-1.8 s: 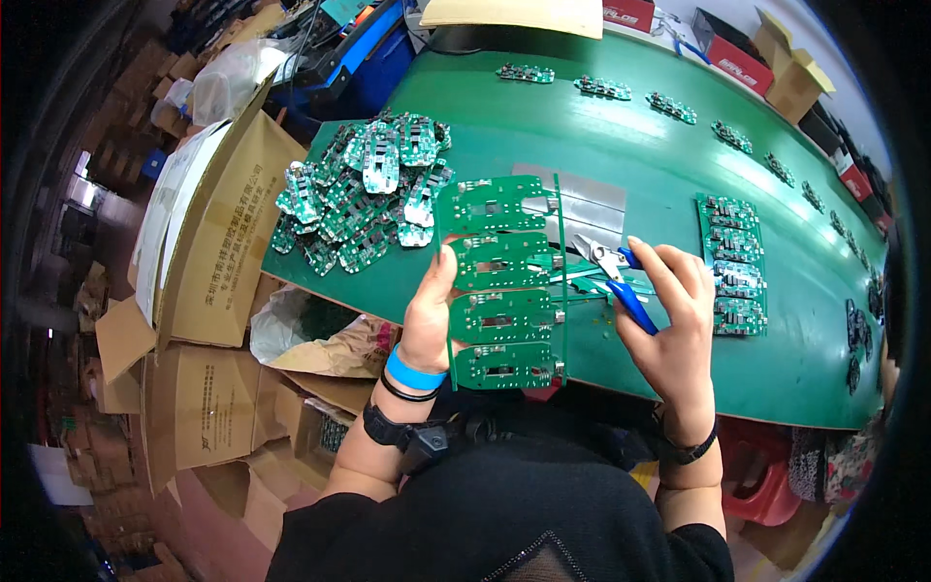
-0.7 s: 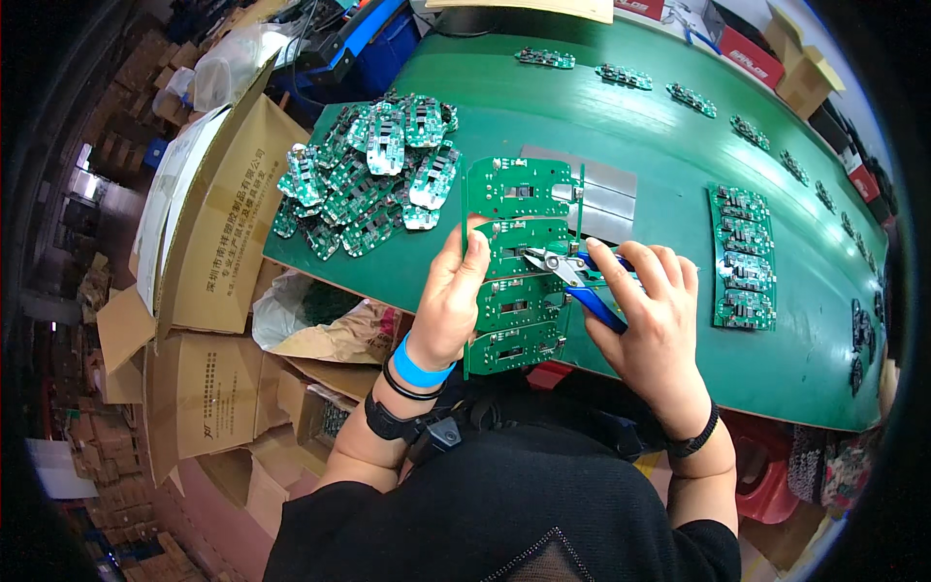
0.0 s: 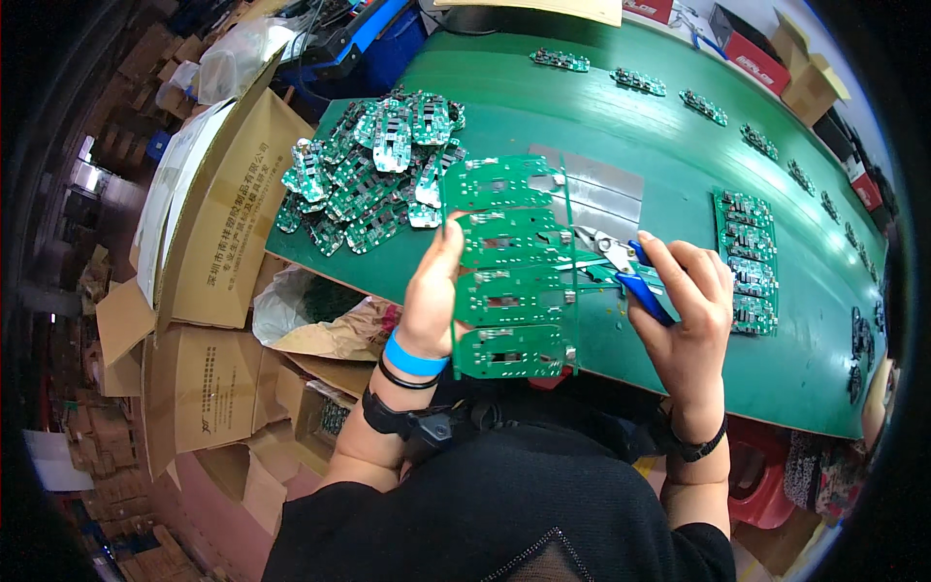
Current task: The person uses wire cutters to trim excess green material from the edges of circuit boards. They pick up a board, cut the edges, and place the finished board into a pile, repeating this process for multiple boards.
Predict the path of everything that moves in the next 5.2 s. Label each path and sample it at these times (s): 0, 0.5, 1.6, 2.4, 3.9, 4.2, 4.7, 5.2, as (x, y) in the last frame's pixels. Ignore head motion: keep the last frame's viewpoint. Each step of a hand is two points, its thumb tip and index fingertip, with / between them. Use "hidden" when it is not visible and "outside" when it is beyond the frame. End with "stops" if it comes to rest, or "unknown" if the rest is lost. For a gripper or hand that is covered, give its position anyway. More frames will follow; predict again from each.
green four-board circuit panel: (509, 266) (505, 276) (518, 240) (518, 236) (510, 231) (508, 229) (494, 255) (499, 247)
blue-handled wire cutters: (628, 268) (611, 273) (580, 291) (579, 286) (573, 280) (573, 277) (617, 249) (613, 248)
left hand: (442, 219)/(494, 206) (456, 224)/(526, 214) (461, 186)/(501, 171) (463, 181)/(504, 168) (455, 174)/(497, 164) (452, 174)/(493, 161) (440, 200)/(512, 190) (436, 196)/(507, 185)
right hand: (636, 303)/(644, 236) (618, 304)/(625, 243) (604, 327)/(592, 255) (604, 322)/(589, 250) (602, 311)/(583, 246) (596, 306)/(582, 248) (625, 280)/(628, 220) (618, 278)/(627, 218)

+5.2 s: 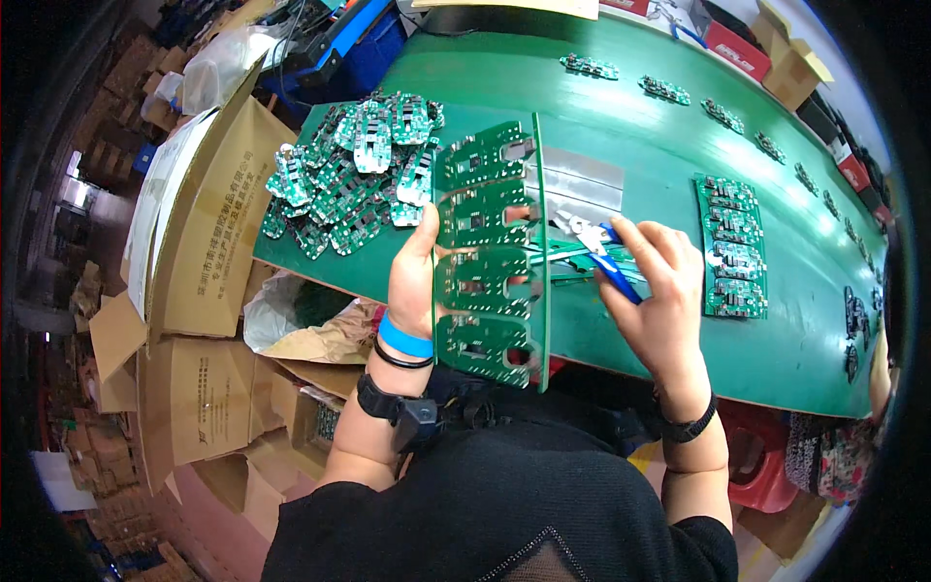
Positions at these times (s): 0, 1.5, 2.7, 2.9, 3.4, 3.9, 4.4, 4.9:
green four-board circuit panel: (489, 250) (485, 208) (492, 272) (488, 270) (552, 309) (511, 190) (563, 145) (576, 152)
blue-handled wire cutters: (602, 250) (551, 304) (597, 259) (606, 283) (646, 304) (671, 285) stops
left hand: (425, 202)/(495, 188) (418, 158)/(462, 140) (440, 216)/(509, 207) (436, 218)/(503, 207) (515, 229)/(584, 241) (470, 137)/(491, 111) (576, 131)/(593, 112) (593, 142)/(603, 121)
right hand: (609, 279)/(617, 220) (583, 340)/(562, 270) (603, 286)/(609, 230) (611, 311)/(619, 246) (631, 321)/(642, 272) (587, 265)/(596, 261) (560, 276)/(564, 275) (584, 255)/(580, 239)

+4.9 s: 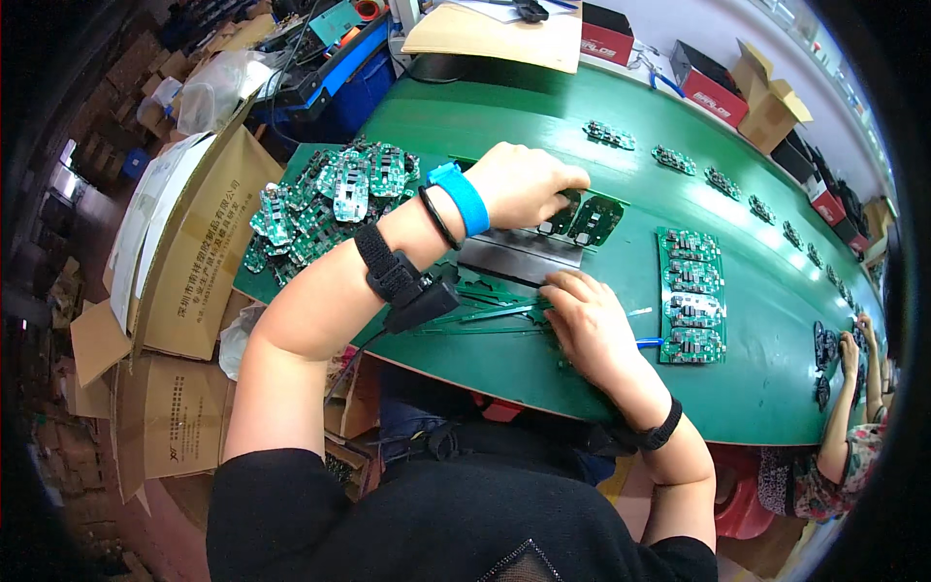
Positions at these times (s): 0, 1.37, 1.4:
green four-board circuit panel: (550, 215) (539, 198) (537, 200)
left hand: (568, 206)/(579, 185) (575, 171)/(575, 156) (574, 174)/(574, 160)
right hand: (552, 315)/(548, 300) (599, 285)/(603, 277) (595, 288)/(597, 280)

